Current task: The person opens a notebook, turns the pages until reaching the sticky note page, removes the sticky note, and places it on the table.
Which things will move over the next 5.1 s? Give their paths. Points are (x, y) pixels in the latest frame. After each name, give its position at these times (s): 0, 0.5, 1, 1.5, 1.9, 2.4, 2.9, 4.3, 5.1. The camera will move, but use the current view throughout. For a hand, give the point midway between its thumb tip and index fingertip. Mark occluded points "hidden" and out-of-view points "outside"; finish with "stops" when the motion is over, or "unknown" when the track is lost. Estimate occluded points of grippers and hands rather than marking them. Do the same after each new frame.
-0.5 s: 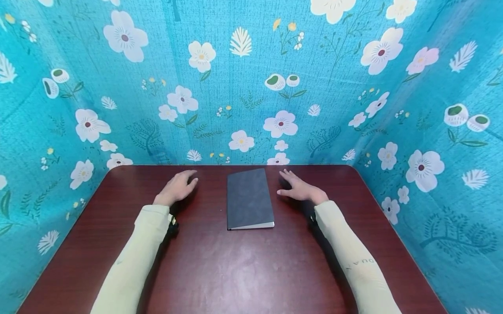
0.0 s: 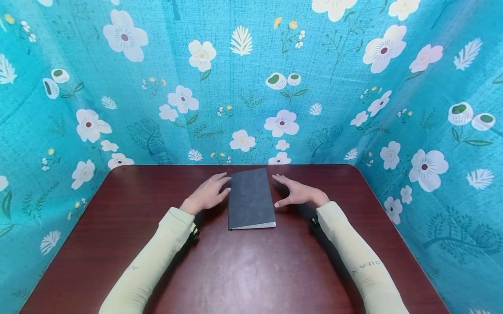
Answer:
dark grey notebook with white pages: (251, 200) (251, 200) (251, 200) (251, 200) (251, 200) (254, 197) (253, 201) (245, 200) (235, 198)
left hand: (234, 184) (255, 189) unknown

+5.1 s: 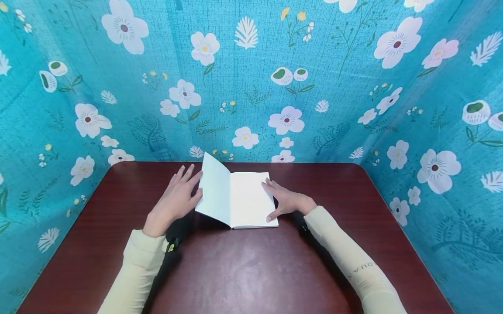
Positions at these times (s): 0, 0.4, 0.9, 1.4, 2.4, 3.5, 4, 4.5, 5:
left hand: (204, 180) (198, 196) (209, 205) (220, 206) unknown

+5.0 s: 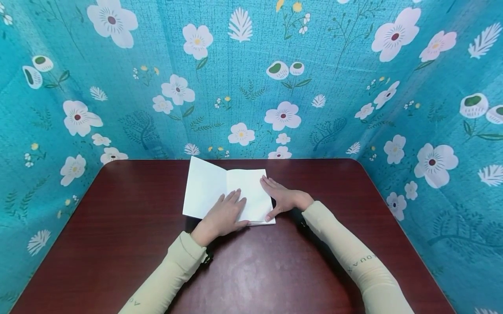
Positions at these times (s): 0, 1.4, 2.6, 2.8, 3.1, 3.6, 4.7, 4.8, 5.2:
left hand: (251, 211) (260, 218) (276, 214) (271, 212) (259, 204) (238, 200) (195, 208) (193, 209) (184, 216)

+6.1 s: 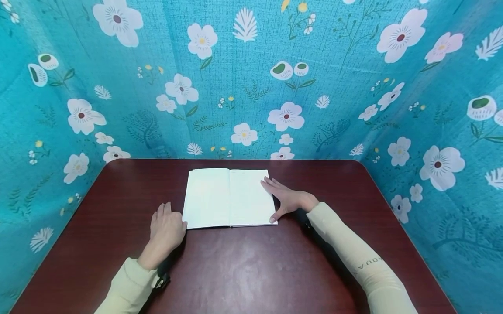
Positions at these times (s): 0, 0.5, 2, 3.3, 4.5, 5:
left hand: (184, 226) (186, 220) (233, 200) (231, 199) (241, 204) (258, 218)

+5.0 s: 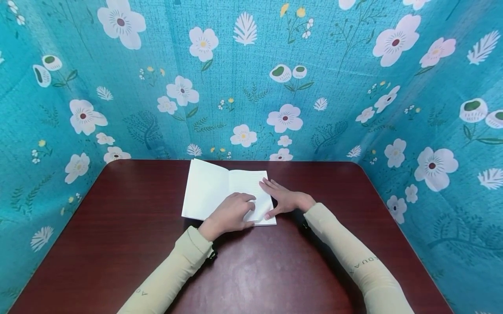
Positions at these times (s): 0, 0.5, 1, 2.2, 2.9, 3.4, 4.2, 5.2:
left hand: (257, 218) (255, 215) (254, 211) (235, 196) (226, 199) (212, 201) (189, 215) (186, 226)

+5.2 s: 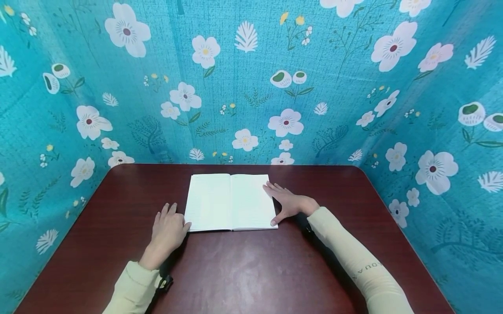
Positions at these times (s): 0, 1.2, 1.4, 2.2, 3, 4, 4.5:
left hand: (188, 228) (196, 212) (204, 212) (230, 205) unknown

